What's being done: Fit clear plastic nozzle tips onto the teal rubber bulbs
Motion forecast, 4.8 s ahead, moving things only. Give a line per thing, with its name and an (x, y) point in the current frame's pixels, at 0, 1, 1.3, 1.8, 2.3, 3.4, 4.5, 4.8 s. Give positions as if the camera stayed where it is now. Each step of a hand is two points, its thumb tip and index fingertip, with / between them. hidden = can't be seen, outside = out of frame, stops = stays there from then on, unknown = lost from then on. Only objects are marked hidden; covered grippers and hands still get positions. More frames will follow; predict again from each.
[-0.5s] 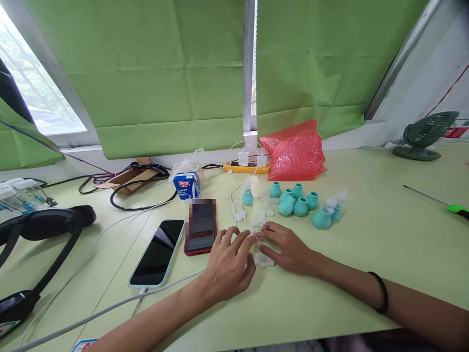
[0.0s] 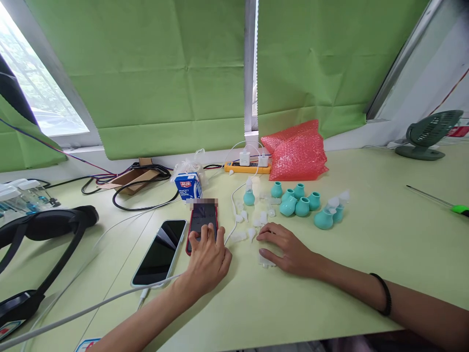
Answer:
clear plastic nozzle tip: (266, 261) (267, 264) (263, 263) (258, 257) (255, 254) stops
left hand: (223, 246)/(223, 234) (262, 271)/(271, 262) (263, 266)/(264, 258) (264, 263)/(263, 257) (259, 258)/(258, 251) (259, 256)/(259, 253) stops
right hand: (262, 251)/(257, 243) (261, 243)/(256, 237) (263, 240)/(263, 242) (264, 253)/(262, 254) (263, 256)/(257, 256) (264, 254)/(257, 251) stops

